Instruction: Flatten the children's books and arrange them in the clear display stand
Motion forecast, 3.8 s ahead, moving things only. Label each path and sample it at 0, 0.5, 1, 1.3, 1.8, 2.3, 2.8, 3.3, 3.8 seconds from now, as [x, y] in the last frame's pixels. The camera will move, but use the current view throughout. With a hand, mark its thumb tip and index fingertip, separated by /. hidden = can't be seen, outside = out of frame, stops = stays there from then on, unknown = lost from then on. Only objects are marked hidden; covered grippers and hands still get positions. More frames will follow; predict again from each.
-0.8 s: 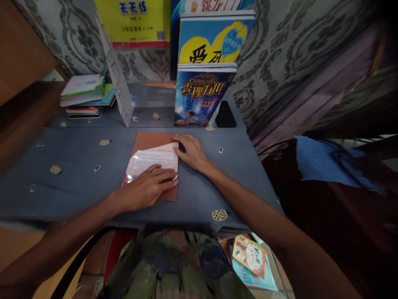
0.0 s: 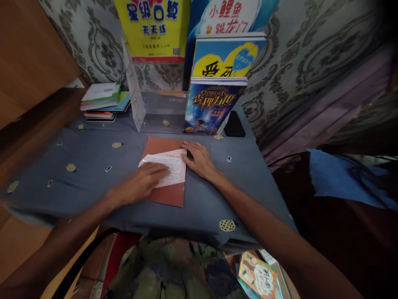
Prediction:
reddish-brown book with pale pink text panel: [164, 170] [162, 171] [163, 171] [162, 172] [162, 172] [164, 169] [166, 172] [163, 200] [159, 205]
left hand: [158, 178]/[171, 174] [147, 152]/[156, 147] [145, 150]/[155, 148] [145, 150]/[155, 148] [146, 152]/[155, 149] [147, 153]/[156, 150] [148, 156]/[156, 151] [145, 175]/[156, 169] [142, 179]/[155, 174]
right hand: [182, 155]/[179, 146] [169, 169]/[163, 158] [143, 180]/[137, 169] [138, 197]/[130, 188] [145, 209]/[132, 202] [163, 185]/[156, 170] [180, 157]/[177, 146] [190, 232]/[178, 194] [185, 222]/[171, 215]

